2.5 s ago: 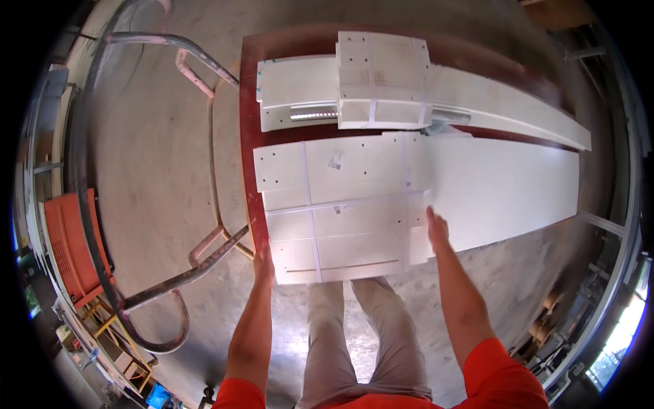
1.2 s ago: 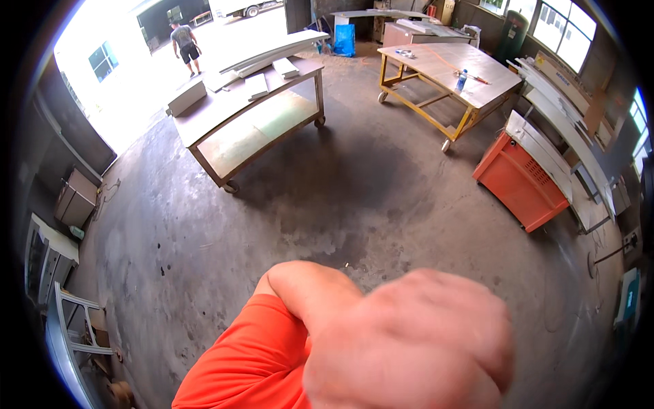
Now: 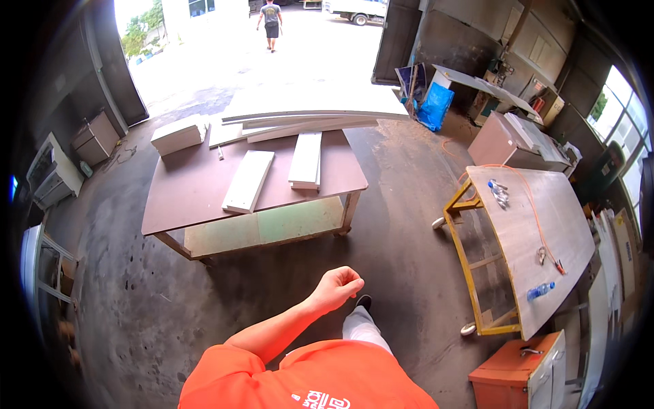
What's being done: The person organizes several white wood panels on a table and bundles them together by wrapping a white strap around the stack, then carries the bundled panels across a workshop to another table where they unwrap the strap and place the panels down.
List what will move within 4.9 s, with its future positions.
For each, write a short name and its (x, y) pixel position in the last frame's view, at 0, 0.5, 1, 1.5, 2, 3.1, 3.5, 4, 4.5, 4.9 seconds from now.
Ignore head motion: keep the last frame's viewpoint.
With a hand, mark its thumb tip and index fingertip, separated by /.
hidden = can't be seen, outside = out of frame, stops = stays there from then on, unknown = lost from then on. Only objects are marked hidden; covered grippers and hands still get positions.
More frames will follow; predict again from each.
stack of short white boards: (306, 160) (306, 160) (305, 168) (256, 180) (237, 174) stops
bunch of long white panels: (312, 102) (312, 102) (312, 102) (312, 102) (337, 91) (440, 133) (496, 185) (527, 215) (513, 202) (509, 150)
left hand: (364, 283)/(360, 283) (348, 179)/(332, 167) (316, 175)/(302, 164) (267, 194)/(253, 179) (306, 142)/(298, 147) (369, 142)/(372, 147) (449, 184)/(447, 189) (488, 219)/(483, 221) (359, 175)/(357, 179) (314, 179)/(314, 183)
right hand: (406, 396)/(405, 400) (449, 194)/(449, 196) (427, 158)/(428, 161) (418, 132)/(419, 136) (407, 117)/(410, 126) (471, 229)/(460, 242) (457, 314)/(444, 311) (455, 313)/(442, 306) (459, 250)/(445, 256) (408, 145)/(409, 150)

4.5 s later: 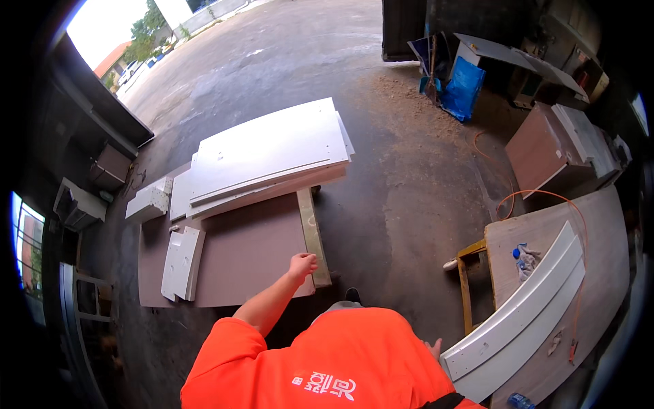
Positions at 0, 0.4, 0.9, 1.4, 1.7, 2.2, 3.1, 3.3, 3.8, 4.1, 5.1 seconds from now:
bunch of long white panels: (523, 312) (542, 322) stops
stack of wide grooved white panels: (271, 155) (271, 155) (268, 172) (269, 173) (268, 177) (271, 176) (296, 178) (294, 183) (293, 185) (292, 186) (293, 191)
left hand: (312, 258)/(313, 259) (260, 265)/(263, 267) (211, 212)/(204, 226) (199, 202)/(190, 216) (199, 202)/(193, 219) (203, 200)/(204, 215) (219, 199)/(230, 209) (220, 206)/(229, 213) (216, 205)/(223, 214) (216, 208)/(222, 219) (227, 236)/(234, 247)
right hand: (442, 340)/(425, 341) (390, 199)/(393, 203) (334, 154)/(348, 141) (338, 150)/(352, 143) (350, 144)/(354, 156) (358, 148)/(359, 162) (375, 112)/(369, 132) (374, 113)/(368, 133) (369, 116)/(365, 136) (364, 124)/(364, 139) (342, 114)/(350, 123)

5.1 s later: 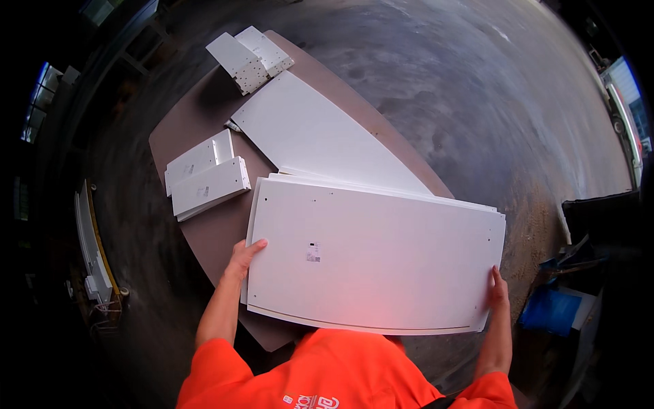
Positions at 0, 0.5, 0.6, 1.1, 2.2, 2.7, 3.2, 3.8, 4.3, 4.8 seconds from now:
stack of wide grooved white panels: (376, 258) (380, 262) (381, 261) (371, 273) (207, 351) (177, 379) outside outside outside outside
left hand: (266, 241)/(266, 240) (267, 288)/(271, 292) (267, 287)/(272, 290) (265, 308)/(264, 304) (200, 399)/(206, 392) outside outside outside outside outside
right hand: (495, 267)/(486, 271) (502, 248)/(493, 249) (501, 244)/(491, 246) (494, 239)/(487, 244) (247, 247)/(265, 237) (134, 295)/(146, 281) (125, 355)/(128, 347) (149, 398)/(152, 392) outside outside

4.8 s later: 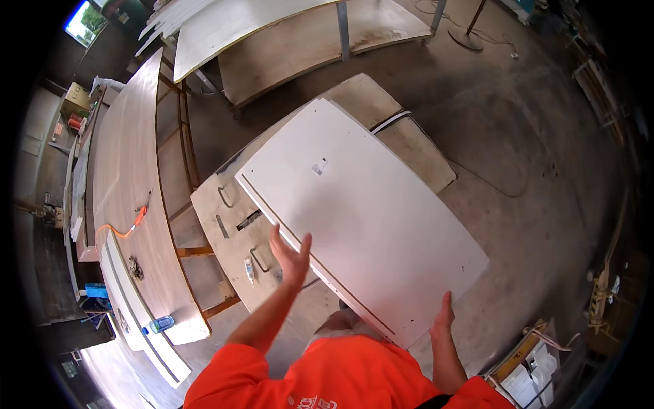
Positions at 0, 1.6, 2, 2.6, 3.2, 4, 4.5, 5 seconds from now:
stack of wide grooved white panels: (360, 220) (328, 255) (325, 260) (321, 261) (326, 264) (334, 245) (329, 253) (333, 259)
white plastic strap: (391, 121) (391, 121) (391, 121) hidden hidden (401, 117) (365, 21) (241, 223)
left hand: (320, 251)/(293, 240) (345, 365)/(348, 355) (371, 351)/(373, 341) (380, 351)/(385, 341) (390, 354)/(389, 346) (384, 356)/(384, 341) (379, 344)/(381, 329) (382, 337)/(382, 330)
right hand: (449, 292)/(437, 292) (404, 301)/(401, 292) (350, 175)/(359, 173) (310, 151)/(311, 128) (243, 185)/(240, 163) (411, 95)/(408, 101) unknown

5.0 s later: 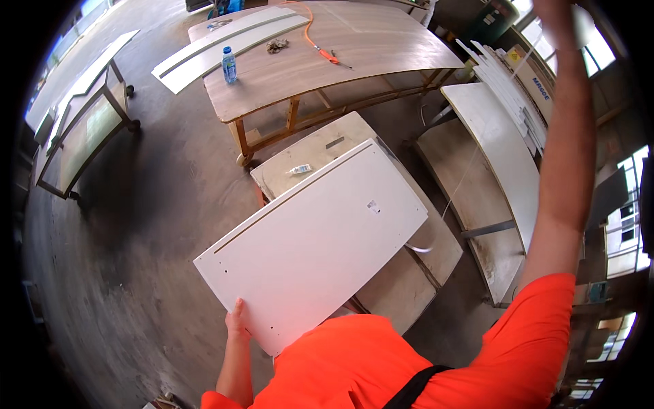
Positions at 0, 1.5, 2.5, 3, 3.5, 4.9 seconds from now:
stack of wide grooved white panels: (312, 245) (300, 248) (317, 240) (322, 240) (354, 226) (385, 177)
white plastic strap: (450, 202) (364, 156) (433, 141) stops
left hand: (241, 299)/(242, 298) (241, 303)/(243, 302) (210, 255)/(218, 259) (219, 261)/(224, 266) (265, 252)/(265, 254) (317, 194)/(307, 206)
right hand: outside (379, 170)/(375, 167) (287, 328)/(282, 329) (293, 327)/(287, 336) (344, 312)/(334, 320) (405, 189)/(409, 181)

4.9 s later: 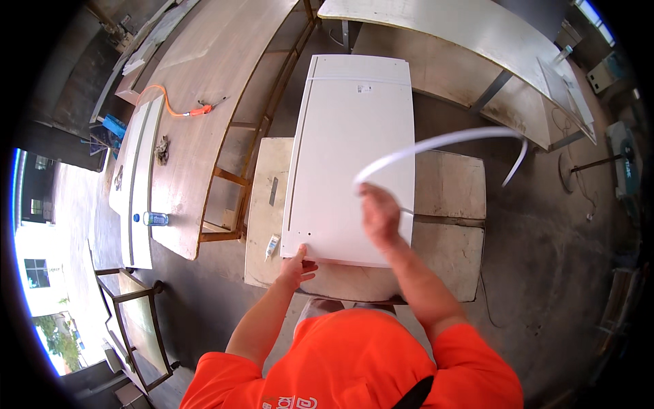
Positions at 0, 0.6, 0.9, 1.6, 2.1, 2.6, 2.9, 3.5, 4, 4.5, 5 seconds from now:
stack of wide grooved white panels: (350, 162) (357, 158) (357, 158) (357, 158) (357, 158) (357, 158) (357, 158) (358, 159) (353, 154) (363, 181) (385, 273)
white plastic strap: (434, 143) (308, 198) (290, 189) (324, 156) (328, 214) (350, 216) stops
left hand: (305, 246)/(310, 257) (250, 192)/(251, 190) (170, 156)/(172, 150) (275, 196)/(278, 201) (284, 204)/(286, 198) (311, 225)/(282, 211) (311, 224)/(290, 213) (306, 216)/(291, 219) (307, 212)/(292, 220) (317, 230)/(305, 234) (354, 350)/(352, 352)
right hand: (364, 199)/(361, 188) (364, 217)/(367, 211) (365, 212)/(370, 205) (369, 215)/(373, 206) (358, 214)/(363, 205) (335, 224)/(356, 200) (339, 226)/(362, 203) (393, 233)/(410, 237) (397, 229)/(411, 230) (409, 248)/(417, 251) (430, 353)/(417, 347)

